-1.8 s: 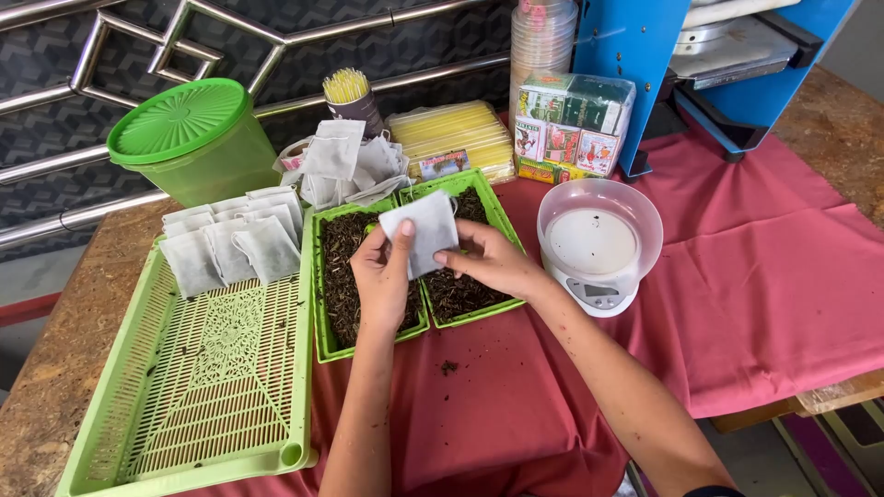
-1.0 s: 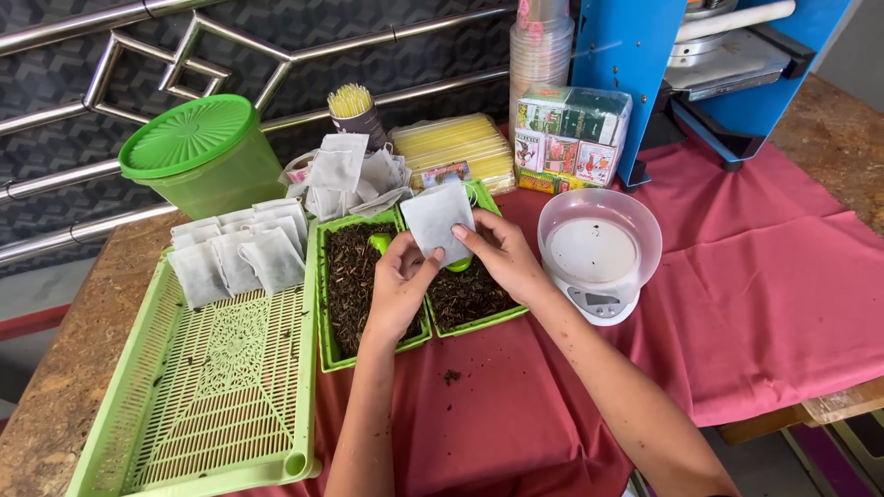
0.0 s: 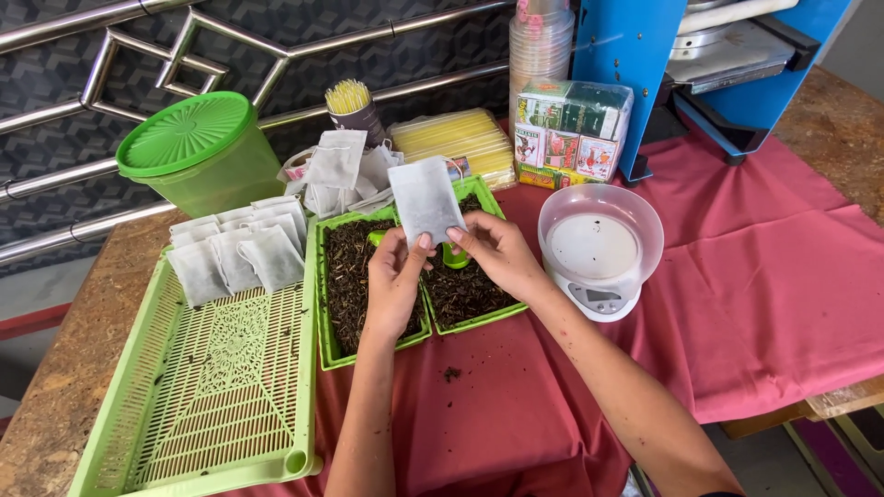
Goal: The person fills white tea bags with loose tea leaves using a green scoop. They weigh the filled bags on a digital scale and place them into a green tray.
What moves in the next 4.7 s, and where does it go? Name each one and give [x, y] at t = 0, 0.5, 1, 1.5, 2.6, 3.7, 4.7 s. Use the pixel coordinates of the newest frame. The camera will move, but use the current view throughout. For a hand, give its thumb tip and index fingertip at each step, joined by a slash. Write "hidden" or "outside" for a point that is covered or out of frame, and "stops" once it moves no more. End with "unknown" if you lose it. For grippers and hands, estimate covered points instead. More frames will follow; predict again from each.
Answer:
filled white tea bag: [425, 202] [441, 205] [431, 219] [436, 228] [430, 213] [435, 199] [442, 221]
right hand: [454, 229]/[448, 235] [448, 239]/[442, 232] [442, 244]/[436, 230] [450, 231]/[446, 225] [446, 239]/[452, 245] [453, 225]/[460, 235] [454, 227]/[446, 225]

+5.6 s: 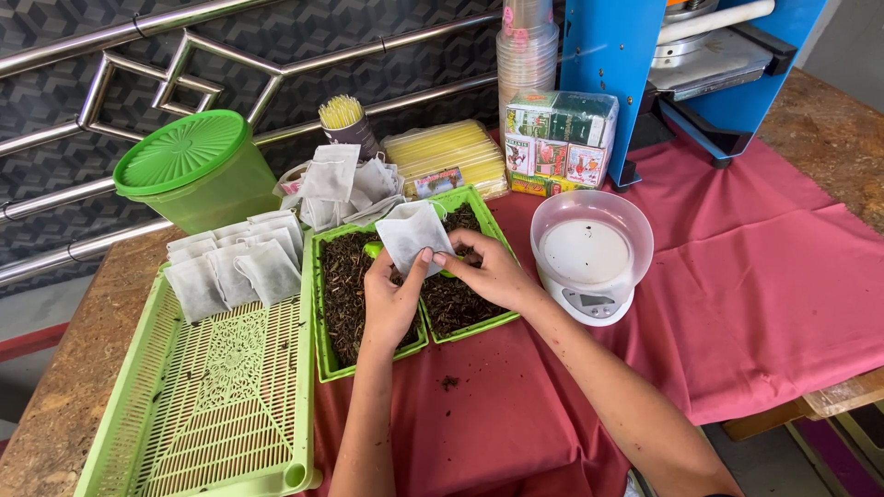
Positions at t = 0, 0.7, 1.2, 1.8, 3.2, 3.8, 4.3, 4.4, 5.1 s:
filled white tea bag: [414, 237] [428, 244] [424, 243] [436, 227] [440, 226] [428, 226] [422, 222] stops
right hand: [439, 254]/[434, 254] [443, 241]/[440, 241] [435, 258]/[429, 247] [444, 239]/[436, 233] [609, 309]/[624, 266] [707, 276]/[684, 269] [706, 276]/[681, 274] stops

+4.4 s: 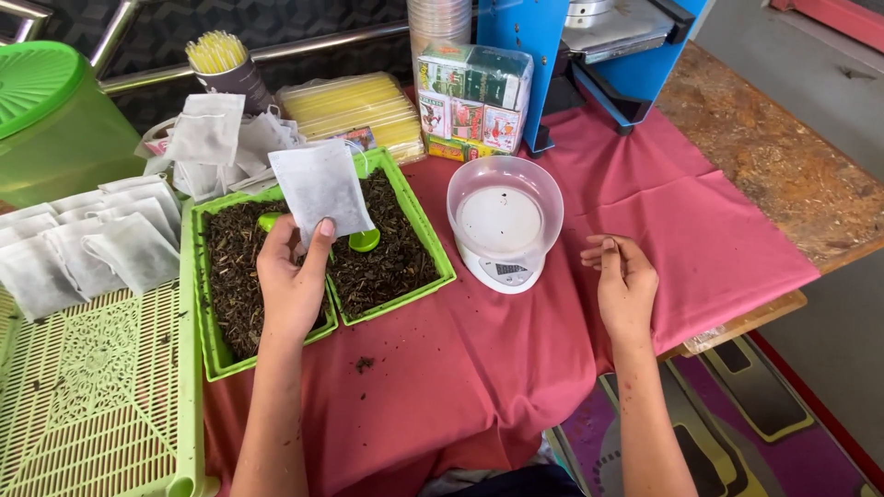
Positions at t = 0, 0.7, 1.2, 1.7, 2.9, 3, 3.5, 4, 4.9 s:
filled white tea bag: [322, 191] [321, 190] [515, 219] [504, 176] [498, 177] [498, 177] [498, 177] [504, 170] [294, 192]
left hand: [326, 228]/[325, 233] [324, 229]/[326, 231] [493, 252]/[484, 227] [485, 163]/[472, 161] [422, 164]/[433, 154] [422, 163]/[433, 155] [452, 154]/[444, 147] [461, 158]/[458, 153] [279, 200]/[275, 168]
right hand: [612, 242]/[589, 242] [608, 242]/[586, 240] [562, 212]/[560, 192] [528, 147]/[527, 142] [585, 156]/[585, 160] [585, 156]/[584, 160] [584, 154]/[585, 156] [585, 154]/[586, 156] [309, 208]/[321, 213]

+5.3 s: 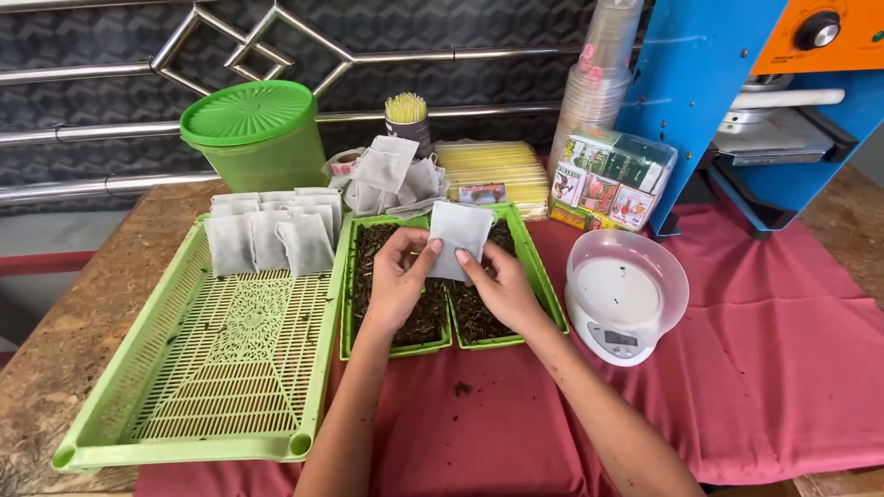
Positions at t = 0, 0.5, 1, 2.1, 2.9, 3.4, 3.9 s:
filled white tea bag: [457, 240] [468, 224] [463, 219] [261, 228] [248, 252] stops
empty white tea bag: [385, 163] [385, 163] [385, 163] [385, 163] [385, 163] [386, 160] [446, 180]
left hand: [437, 241]/[439, 237] [453, 246]/[459, 254] [446, 242]/[452, 252] [258, 254]/[238, 253] [250, 259]/[216, 249] [361, 184]/[360, 170] [419, 183]/[412, 175]
right hand: [457, 247]/[457, 259] [475, 235]/[468, 240] [467, 247]/[467, 245] [289, 198]/[292, 203] [364, 168]/[370, 167] [389, 157]/[398, 163] [467, 193]/[466, 195]

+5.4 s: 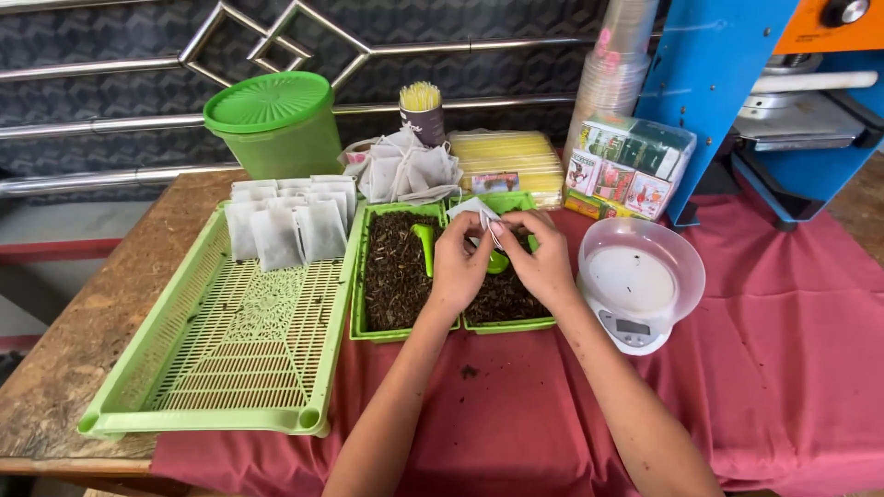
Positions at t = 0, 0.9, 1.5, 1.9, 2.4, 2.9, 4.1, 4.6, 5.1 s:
empty white tea bag: [474, 220] [470, 218] [471, 209] [497, 221] [506, 236] [512, 252] [490, 234] [500, 225] [496, 225]
left hand: [495, 225]/[494, 228] [492, 226]/[490, 234] [473, 231]/[467, 222] [481, 237]/[485, 216] [492, 224]/[498, 219] [482, 221]/[495, 225] [463, 215]/[473, 205] [482, 228]/[490, 217] [466, 222]/[476, 210]
right hand: [495, 227]/[497, 224] [503, 234]/[496, 223] [499, 237]/[485, 229] [504, 241]/[503, 231] [515, 223]/[516, 240] [514, 220]/[521, 246] [492, 245]/[504, 245] [506, 235]/[503, 230] [501, 232]/[508, 221]

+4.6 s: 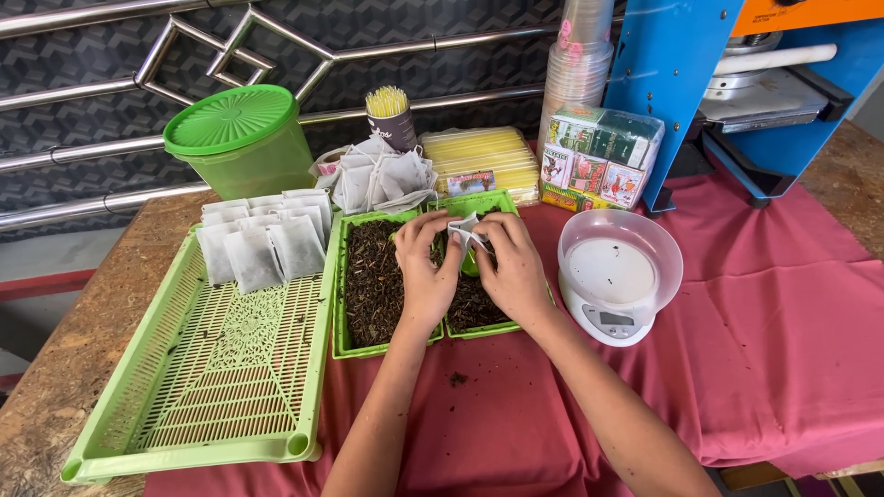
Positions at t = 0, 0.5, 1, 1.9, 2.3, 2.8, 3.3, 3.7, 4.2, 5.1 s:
empty white tea bag: [464, 237] [460, 237] [460, 236] [445, 229] [407, 224] [389, 223] [392, 223] stops
green plastic scoop: [470, 262] [470, 262] [470, 262] [470, 262] [470, 262] [449, 250] [445, 247] [436, 261] [439, 257] [447, 267]
left hand: [454, 235]/[461, 223] [438, 229]/[447, 217] [436, 227]/[444, 217] [440, 231]/[445, 223] [407, 226]/[410, 219] [387, 224]/[391, 219] [387, 225]/[388, 219] [386, 225]/[389, 218] [391, 226]/[396, 218] [392, 226]/[396, 219]
right hand: [480, 240]/[475, 235] [474, 237]/[480, 225] [481, 234]/[484, 229] [469, 242]/[471, 233] [486, 236]/[481, 234] [468, 260]/[479, 278] [472, 274]/[476, 272] [474, 268]/[470, 255] stops

